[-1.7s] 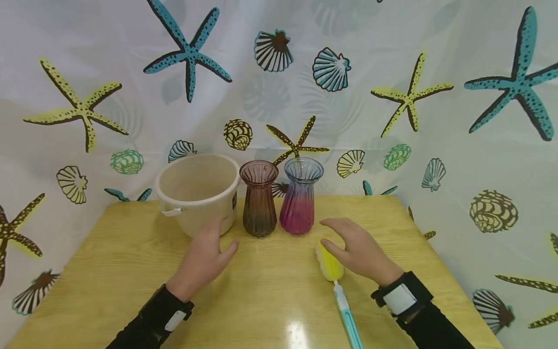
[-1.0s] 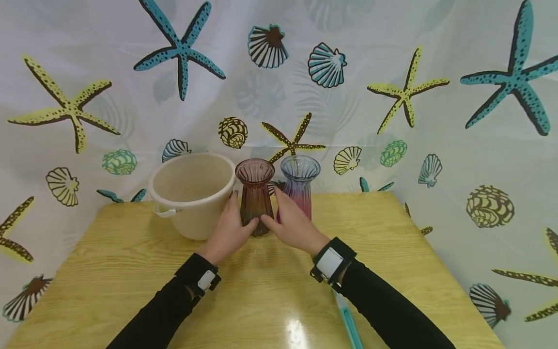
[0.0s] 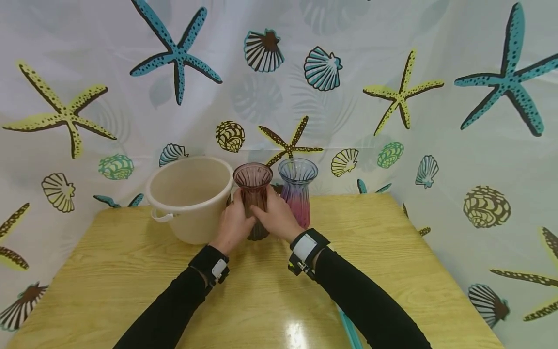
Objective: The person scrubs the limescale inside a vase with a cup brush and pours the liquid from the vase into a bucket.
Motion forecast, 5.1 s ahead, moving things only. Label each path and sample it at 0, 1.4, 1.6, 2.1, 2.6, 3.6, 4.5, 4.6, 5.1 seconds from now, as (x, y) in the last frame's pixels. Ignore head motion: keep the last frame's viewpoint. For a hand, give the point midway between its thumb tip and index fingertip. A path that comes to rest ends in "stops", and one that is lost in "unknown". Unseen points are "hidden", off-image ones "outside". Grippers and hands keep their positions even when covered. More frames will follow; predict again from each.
brown ribbed glass vase: (254, 201) (271, 261) (273, 269) stops
cup brush with teal handle and yellow sponge: (341, 311) (341, 311) (341, 311) (341, 311) (341, 311) (335, 294) (334, 274) (336, 267) (335, 222)
left hand: (250, 198) (265, 258) (268, 266) (274, 268) (281, 267) stops
right hand: (259, 193) (274, 251) (276, 258) (280, 263) (309, 280) (341, 324) (333, 285) (336, 274) (349, 223)

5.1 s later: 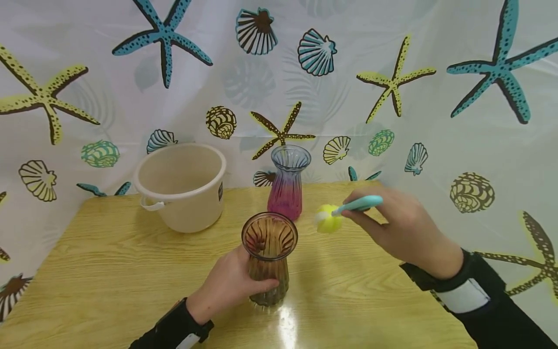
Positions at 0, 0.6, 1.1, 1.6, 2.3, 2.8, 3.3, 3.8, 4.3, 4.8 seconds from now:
cup brush with teal handle and yellow sponge: (343, 208) (356, 143) (317, 164) (291, 187) (278, 214) (270, 245) (270, 244) (272, 249) (271, 242) (268, 246)
right hand: (345, 211) (368, 124) (324, 143) (294, 175) (275, 210) (269, 233) (271, 227) (274, 228) (273, 225) (271, 225)

